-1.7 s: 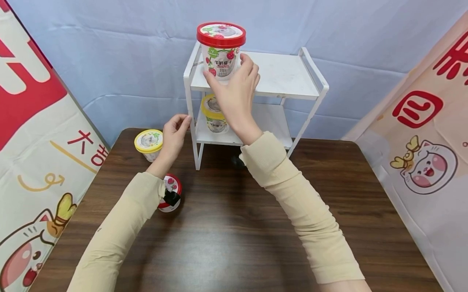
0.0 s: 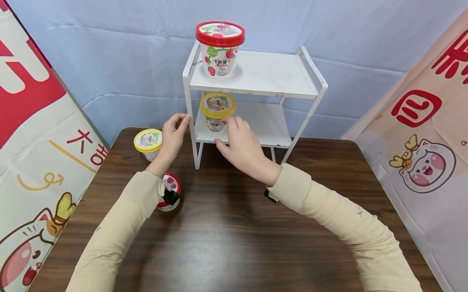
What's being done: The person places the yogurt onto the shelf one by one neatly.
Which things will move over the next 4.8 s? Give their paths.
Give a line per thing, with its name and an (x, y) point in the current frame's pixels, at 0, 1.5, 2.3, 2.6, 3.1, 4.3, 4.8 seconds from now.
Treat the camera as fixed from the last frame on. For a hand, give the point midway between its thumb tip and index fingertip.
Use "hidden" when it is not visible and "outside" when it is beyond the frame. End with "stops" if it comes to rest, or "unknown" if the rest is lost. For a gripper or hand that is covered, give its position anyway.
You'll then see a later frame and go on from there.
right hand: (226, 131) (246, 178) (262, 187) (267, 187) (276, 183) (296, 157) (308, 144)

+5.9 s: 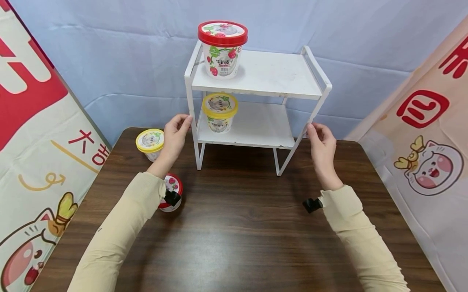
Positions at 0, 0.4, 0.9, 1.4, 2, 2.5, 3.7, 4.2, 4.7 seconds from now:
left hand: (197, 118) (198, 118) (197, 118) (199, 123) (194, 135) (188, 142) (172, 161) (168, 170) (165, 177)

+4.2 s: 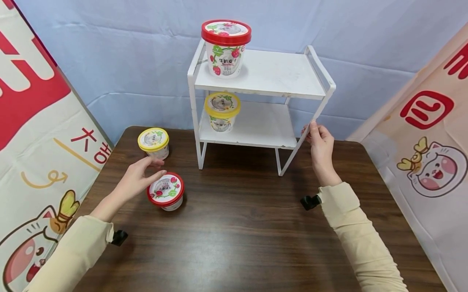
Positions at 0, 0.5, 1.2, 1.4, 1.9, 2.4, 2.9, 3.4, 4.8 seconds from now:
red-lidded strawberry yogurt tub: (167, 191) (167, 191) (167, 191) (167, 191) (167, 192) (167, 192) (168, 192) (171, 189) (192, 182)
left hand: (170, 169) (167, 176) (167, 187) (165, 188) (167, 189) (169, 189) (169, 188) (173, 185) (193, 179)

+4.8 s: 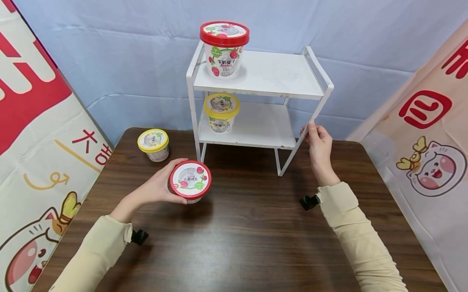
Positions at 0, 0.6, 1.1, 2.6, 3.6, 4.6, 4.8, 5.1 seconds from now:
red-lidded strawberry yogurt tub: (191, 182) (199, 183) (204, 179) (217, 169) (232, 156) (250, 132) (253, 126) (256, 118)
left hand: (193, 180) (201, 179) (207, 176) (219, 165) (234, 151) (252, 125) (255, 119) (257, 110)

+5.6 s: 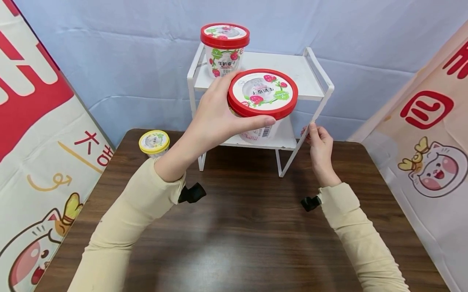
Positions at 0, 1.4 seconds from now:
red-lidded strawberry yogurt tub: (262, 105) (275, 73)
left hand: (262, 95) (277, 60)

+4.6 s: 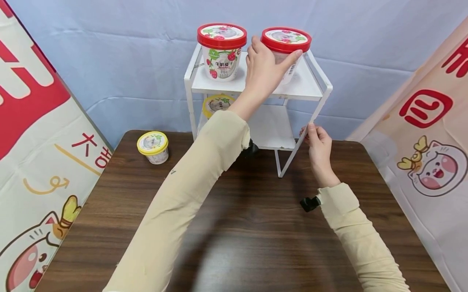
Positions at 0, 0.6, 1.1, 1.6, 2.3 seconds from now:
left hand: (282, 43) (293, 52) (293, 73) (289, 106) (270, 139)

